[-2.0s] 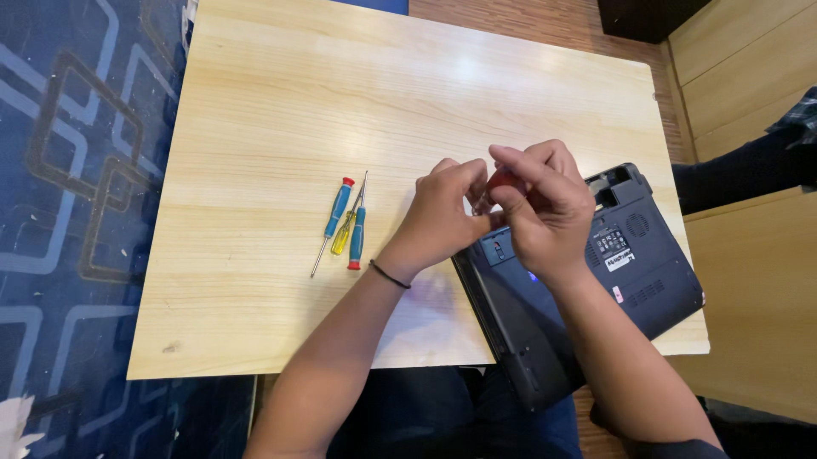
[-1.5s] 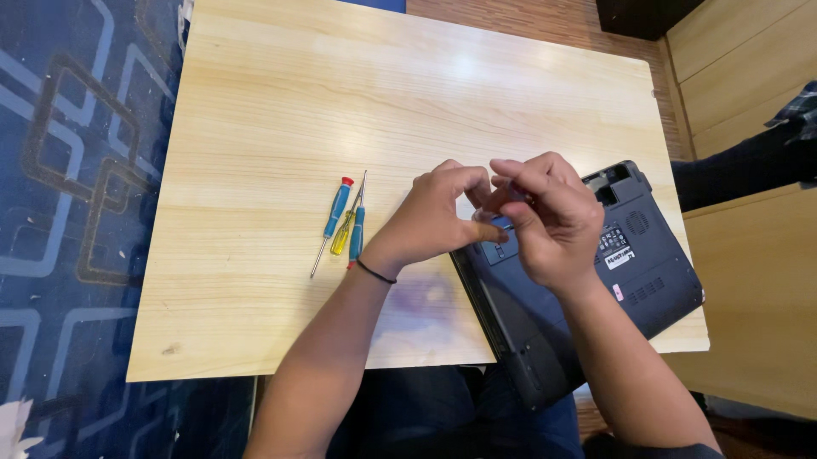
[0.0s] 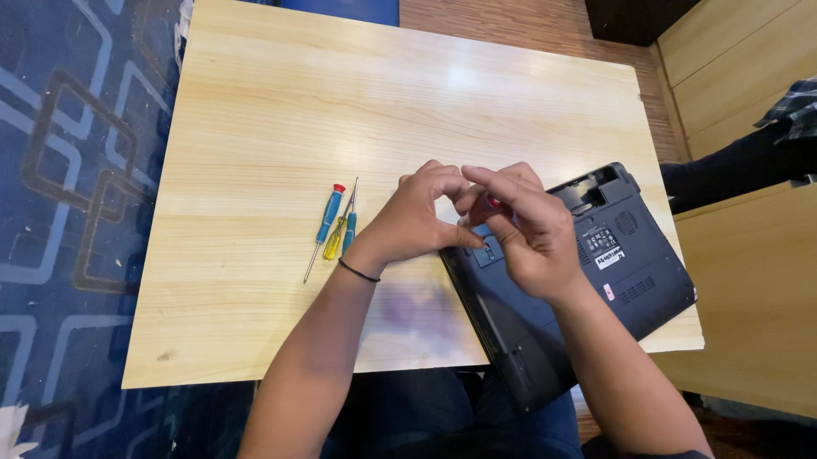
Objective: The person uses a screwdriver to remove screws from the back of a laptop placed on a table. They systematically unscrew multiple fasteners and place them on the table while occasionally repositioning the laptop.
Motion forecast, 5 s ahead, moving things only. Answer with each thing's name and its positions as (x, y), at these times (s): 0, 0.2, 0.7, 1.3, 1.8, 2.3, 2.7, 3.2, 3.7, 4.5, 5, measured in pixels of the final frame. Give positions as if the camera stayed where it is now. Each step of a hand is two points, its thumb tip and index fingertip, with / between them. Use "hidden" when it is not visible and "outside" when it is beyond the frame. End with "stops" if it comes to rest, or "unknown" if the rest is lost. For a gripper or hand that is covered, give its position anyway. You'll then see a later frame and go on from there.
red-handled tester screwdriver: (483, 210) (483, 207) (483, 210) (485, 197) (487, 206) (489, 205) (489, 204) (499, 208) (494, 187) (508, 207) (500, 206)
left hand: (490, 244)/(468, 217) (487, 234)/(466, 216) (476, 234)/(476, 228) (486, 222)/(473, 222) (501, 242)/(480, 205) (490, 237)/(469, 218) (479, 220)/(475, 215) (506, 244)/(490, 214) (477, 220)/(465, 208) (464, 183)/(468, 180) (452, 188)/(462, 191)
right hand: (474, 213)/(462, 171) (450, 218)/(466, 168) (474, 219)/(471, 177) (477, 207)/(477, 154) (456, 219)/(464, 164) (468, 217)/(479, 156) (487, 202)/(483, 175) (486, 209)/(488, 175) (460, 210)/(457, 186) (496, 204)/(522, 165) (518, 183)/(532, 167)

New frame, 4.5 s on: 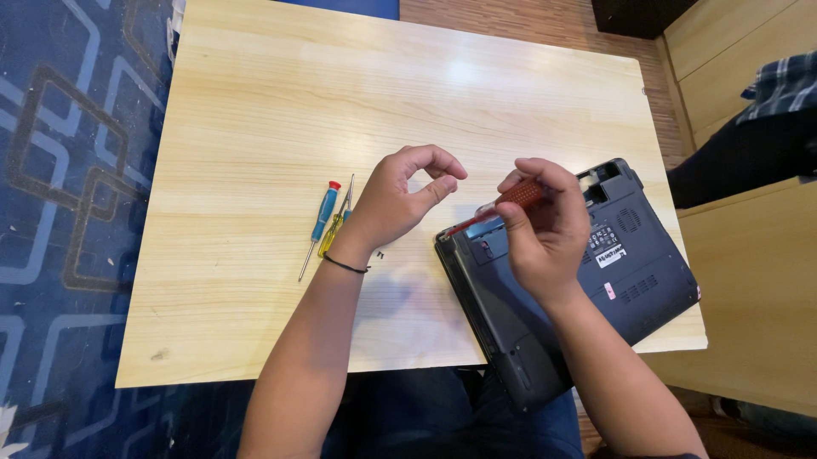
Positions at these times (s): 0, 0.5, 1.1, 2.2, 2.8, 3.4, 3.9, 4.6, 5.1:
red-handled tester screwdriver: (502, 205) (497, 203) (501, 201) (494, 205) (479, 182) (447, 198) stops
yellow-handled screwdriver: (333, 231) (333, 231) (333, 231) (333, 231) (333, 231) (333, 231) (341, 213) (353, 186) (440, 142)
blue precision screwdriver with red cap: (347, 214) (347, 214) (347, 214) (347, 214) (347, 214) (347, 214) (347, 214) (347, 214) (388, 193)
left hand: (459, 180)/(464, 176) (449, 185)/(459, 188) (446, 184)/(456, 187) (444, 218)/(454, 225) (360, 191)/(357, 188) (316, 172)/(313, 177) (303, 156)/(310, 164) (308, 158)/(311, 165) (388, 197)/(394, 186)
right hand: (492, 201)/(519, 161) (517, 180)/(531, 163) (524, 176)/(538, 161) (514, 180)/(528, 162) (516, 160)/(517, 157) (385, 222)/(373, 220) (324, 237)/(324, 237) (347, 191)/(344, 184) (459, 125)/(461, 117)

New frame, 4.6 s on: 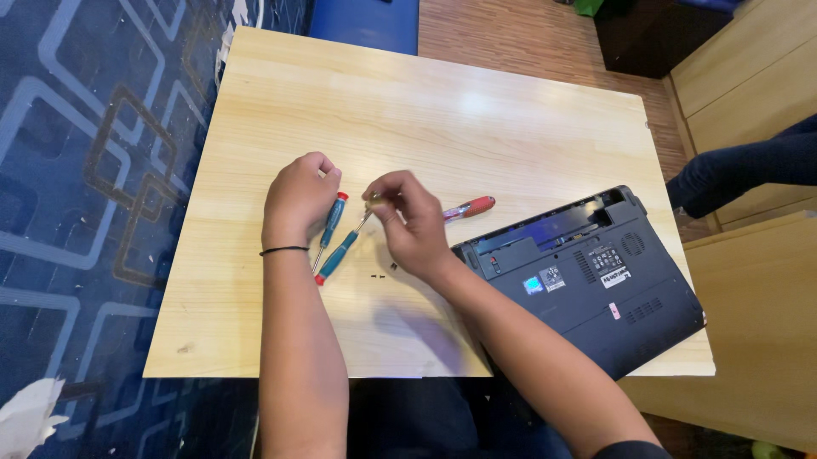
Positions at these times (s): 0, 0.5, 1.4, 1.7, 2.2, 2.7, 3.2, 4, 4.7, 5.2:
red-handled tester screwdriver: (457, 213) (457, 213) (457, 213) (457, 213) (457, 213) (457, 213) (531, 173) (488, 194) (488, 187) (463, 187)
yellow-handled screwdriver: (375, 198) (455, 163) (514, 203) (498, 212) (504, 215) (477, 201) (431, 210) stops
blue precision screwdriver with red cap: (345, 246) (401, 201) (371, 199) (367, 203) (362, 211) (355, 221) hidden hidden hidden hidden
left hand: (333, 175)/(335, 181) (405, 211)/(410, 202) (367, 213)/(381, 178) (364, 209)/(377, 191) (434, 215)/(445, 210) (468, 224)/(481, 201) (442, 228)/(451, 223) (443, 232)/(450, 227) (440, 228)/(449, 220) (441, 228)/(449, 220)
right hand: (368, 203)/(366, 196) (472, 149)/(474, 142) (524, 196)/(528, 180) (502, 210)/(506, 194) (510, 210)/(516, 201) (491, 209)/(502, 150) (562, 169)/(560, 156) (497, 210)/(498, 193) (519, 203)/(514, 185) (466, 213)/(468, 196)

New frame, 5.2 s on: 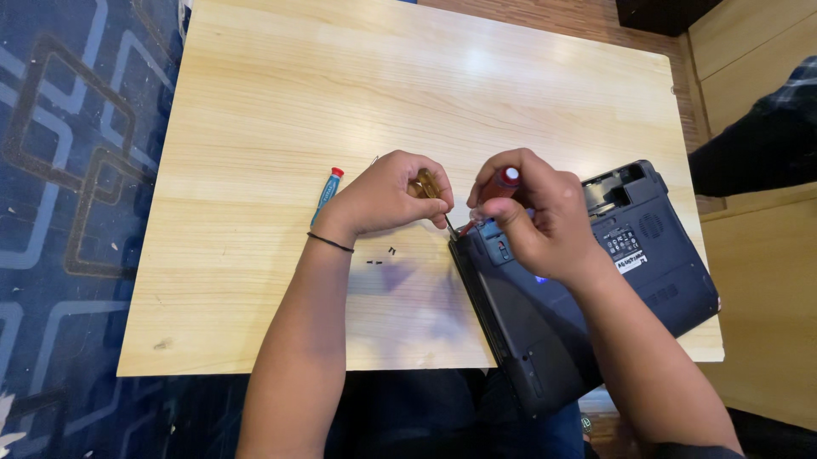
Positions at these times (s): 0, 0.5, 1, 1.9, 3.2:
red-handled tester screwdriver: (492, 198) (492, 210) (506, 212) (516, 211) (483, 182)
left hand: (444, 214)/(453, 205) (442, 212)/(452, 206) (443, 213)/(450, 208) (441, 209)/(449, 203) (446, 196)/(446, 185)
right hand: (477, 204)/(478, 182) (471, 224)/(479, 194) (491, 211)/(485, 185) (507, 207)/(523, 173) (514, 162)/(512, 160)

